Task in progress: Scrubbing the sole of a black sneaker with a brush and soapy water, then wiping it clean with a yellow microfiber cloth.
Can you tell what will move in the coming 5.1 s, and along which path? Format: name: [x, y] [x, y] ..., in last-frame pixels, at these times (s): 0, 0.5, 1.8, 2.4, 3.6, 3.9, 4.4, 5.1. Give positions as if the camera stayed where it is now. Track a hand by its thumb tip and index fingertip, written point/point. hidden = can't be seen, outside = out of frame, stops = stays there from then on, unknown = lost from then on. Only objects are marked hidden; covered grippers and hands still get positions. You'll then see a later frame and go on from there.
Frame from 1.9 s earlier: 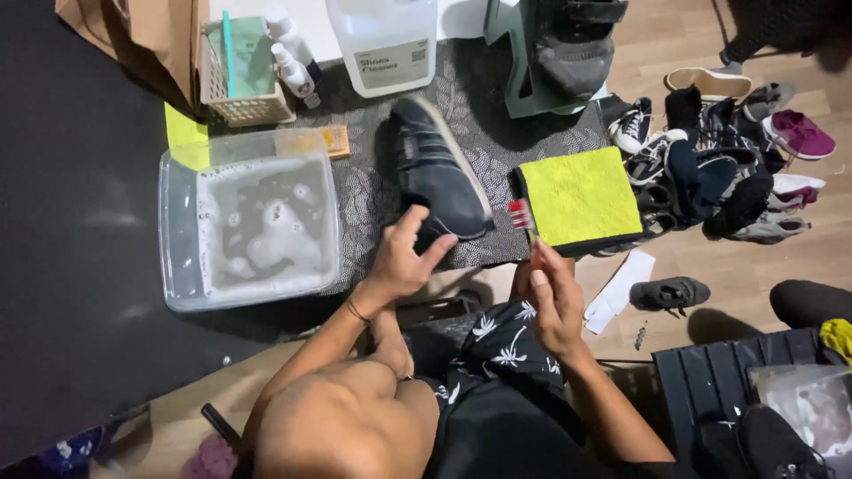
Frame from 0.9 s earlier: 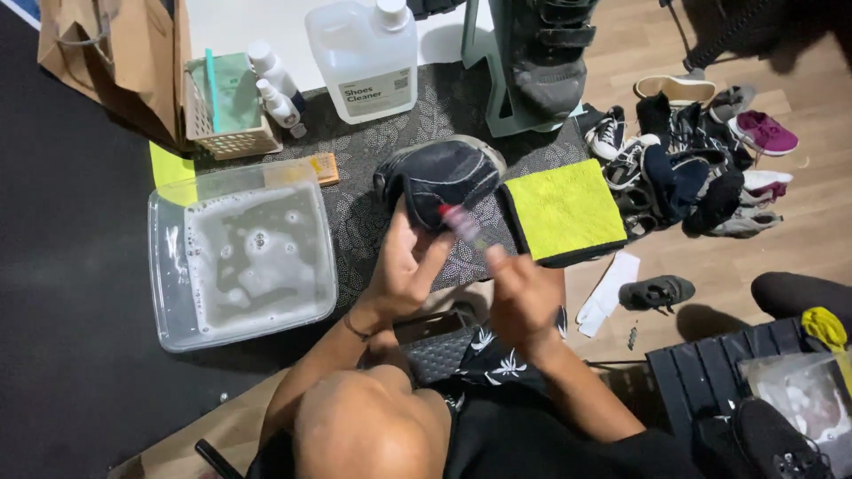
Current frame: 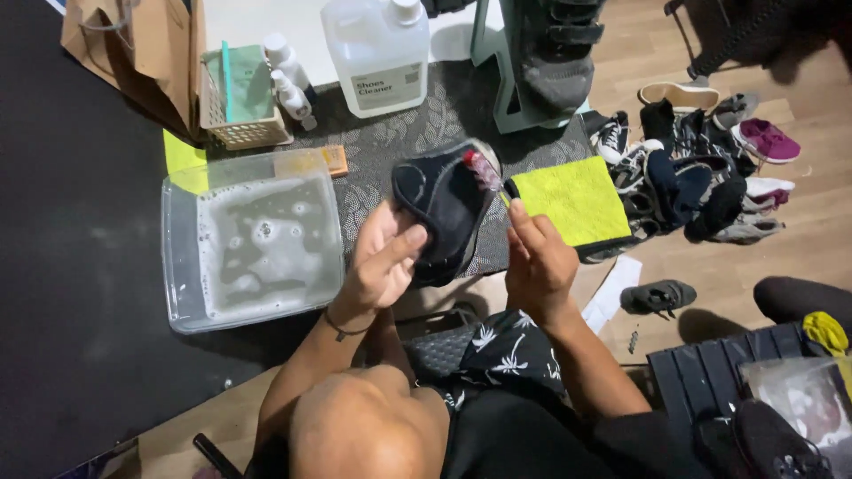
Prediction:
black Adidas sneaker with straps: [445, 210] [432, 212] [360, 186] [348, 212] [484, 231] [492, 228] [455, 244] [451, 277]
red toothbrush: [506, 200] [516, 241] [475, 250] [541, 207] [591, 117] [580, 128] [493, 118] [308, 166]
left hand: [422, 229]/[431, 183] [413, 212]/[418, 182] [316, 184]/[322, 157] [262, 214]/[286, 182] [444, 306]/[410, 248] [481, 302]/[425, 183] [456, 258]/[430, 227] [442, 274]/[436, 252]
right hand: [513, 236]/[500, 210] [524, 257]/[515, 240] [504, 253]/[479, 247] [544, 228]/[535, 212] [570, 199]/[553, 149] [532, 236]/[541, 120] [512, 148]/[504, 138] [330, 152]/[329, 146]

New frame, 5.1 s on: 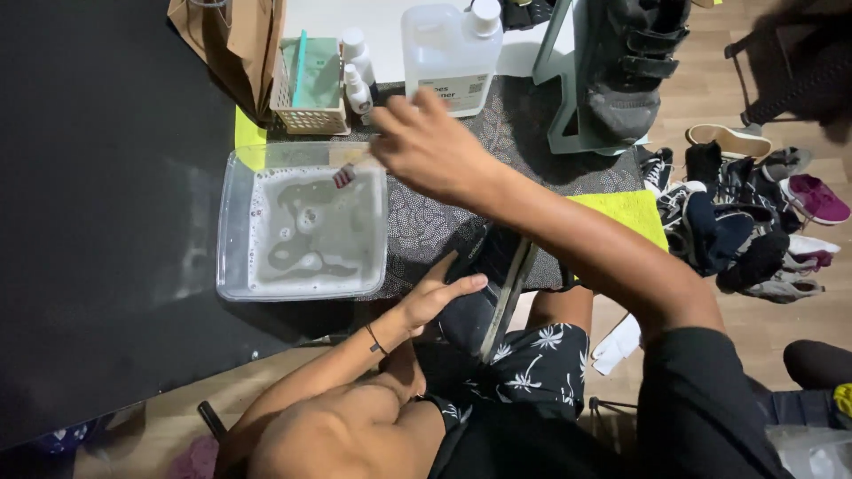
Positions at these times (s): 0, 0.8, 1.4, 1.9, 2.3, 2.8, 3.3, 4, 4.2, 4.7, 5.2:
black Adidas sneaker with straps: [486, 286] [488, 235] [482, 192] [478, 189] [473, 205] [463, 174] [489, 181] [485, 196] [484, 196] [471, 184] [480, 201]
red toothbrush: [369, 157] [347, 228] [347, 228] [347, 228] [347, 228] [347, 228] [347, 228] hidden hidden hidden hidden
yellow microfiber cloth: [615, 222] [615, 222] [605, 238] [605, 231] [536, 113] [501, 213] [514, 245] [539, 246] [578, 189] [504, 240] [642, 217]
left hand: [480, 281]/[472, 259] [494, 249]/[465, 218] [486, 209]/[455, 172] [485, 212]/[458, 168] [479, 222]/[451, 171] [460, 211]/[439, 172] [462, 214]/[457, 168] [470, 208]/[472, 151] [462, 206]/[471, 154] [465, 200]/[460, 162] [451, 200]/[467, 157]
right hand: [390, 146]/[390, 140] [514, 156]/[512, 112] [600, 226]/[658, 190] [631, 219]/[651, 180] [501, 154]/[505, 123] [498, 269]/[480, 248] [492, 276]/[513, 234] [538, 262]/[548, 217] [554, 220]/[572, 179] [498, 282]/[468, 249] [636, 235]/[628, 212]

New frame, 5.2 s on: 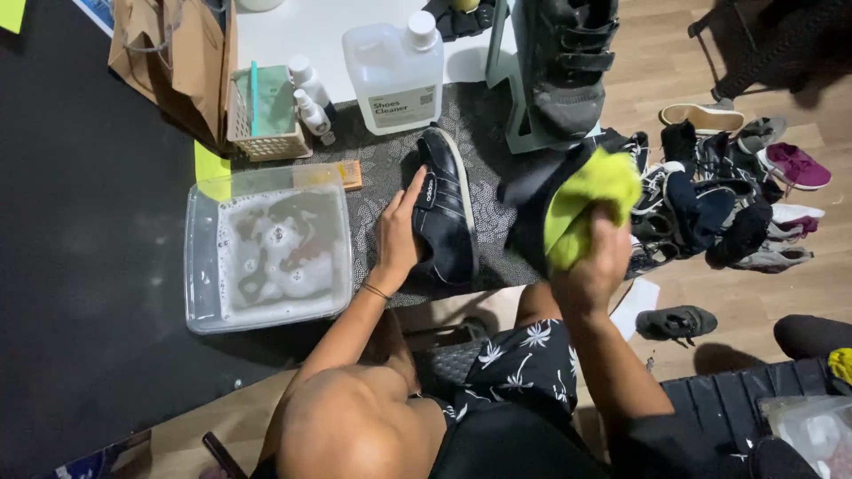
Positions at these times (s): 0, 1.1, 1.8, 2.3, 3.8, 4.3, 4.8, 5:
black Adidas sneaker with straps: [443, 208] [441, 209] [452, 234] [449, 235] [495, 222] [474, 222] [471, 234] [464, 241]
yellow microfiber cloth: [580, 206] [536, 284] [445, 164] [451, 147] [557, 203] [539, 218] [488, 145] [483, 165]
left hand: [416, 209]/[423, 166] [426, 212]/[419, 170] [432, 234]/[444, 205] [430, 234]/[441, 205] [451, 280]/[438, 215] [439, 243]/[456, 212] [451, 257]/[439, 196] [449, 256]/[435, 197]
right hand: [587, 223]/[578, 202] [561, 282]/[546, 266] [457, 176]/[442, 123] [458, 170]/[462, 111] [539, 197]/[535, 151] [536, 191]/[539, 151] [481, 168]/[503, 123] [473, 196]/[465, 167]

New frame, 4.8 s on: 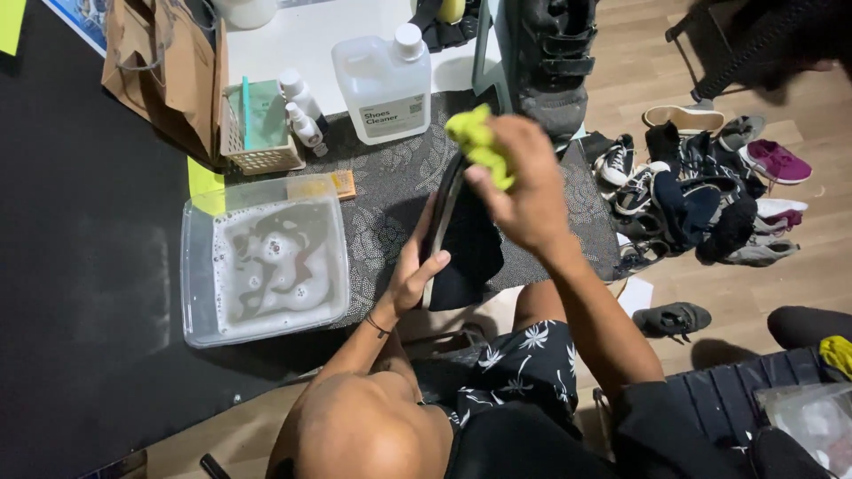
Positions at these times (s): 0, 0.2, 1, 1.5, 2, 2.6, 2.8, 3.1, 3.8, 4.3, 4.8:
black Adidas sneaker with straps: [466, 233] [459, 240] [446, 248] [444, 222] [440, 225] [399, 161] [384, 148] [348, 158] [416, 160] [454, 216] [385, 195]
yellow microfiber cloth: [479, 144] [476, 164] [458, 192] [468, 280] [450, 357] [495, 251] [464, 262] [477, 247] [491, 219] [513, 185] [452, 313]
left hand: [448, 256]/[434, 196] [446, 254]/[430, 198] [431, 248]/[412, 197] [422, 234]/[405, 188] [424, 244]/[416, 199] [356, 167]/[395, 133] [356, 174]/[360, 153] [394, 204]/[362, 185] [373, 197]/[417, 169] [414, 241]/[416, 210] [369, 224]/[410, 209]
right hand: [474, 166]/[494, 122] [467, 194]/[458, 167] [441, 222]/[428, 198] [440, 320]/[440, 315] [459, 363]/[437, 350] [531, 255]/[535, 197] [456, 260]/[484, 211] [478, 248]/[519, 202] [507, 231]/[510, 195] [500, 200]/[507, 163] [456, 288]/[445, 264]

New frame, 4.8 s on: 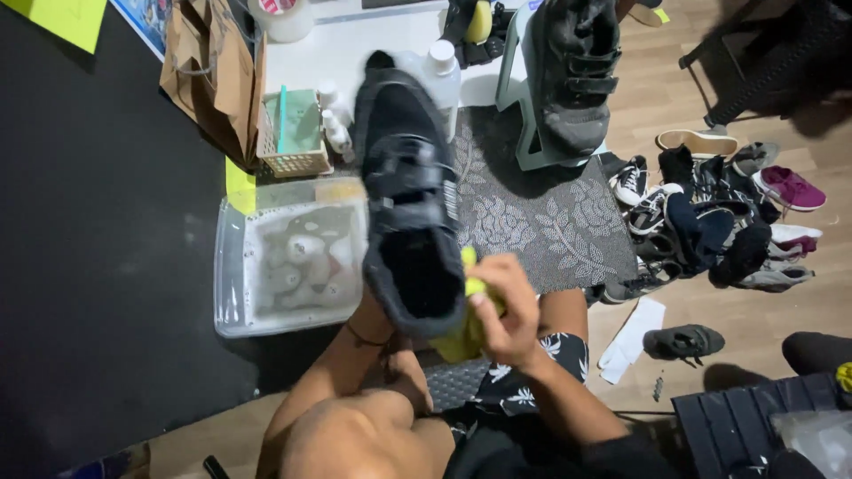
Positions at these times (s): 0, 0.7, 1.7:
black Adidas sneaker with straps: [407, 200] [479, 235] [452, 223]
yellow microfiber cloth: [470, 313] [519, 230] [501, 231]
left hand: [391, 227]/[430, 213] [431, 241]/[455, 206] [415, 241]/[432, 212]
right hand: [474, 288]/[464, 266] [523, 250]/[509, 237] [505, 233]/[496, 220]

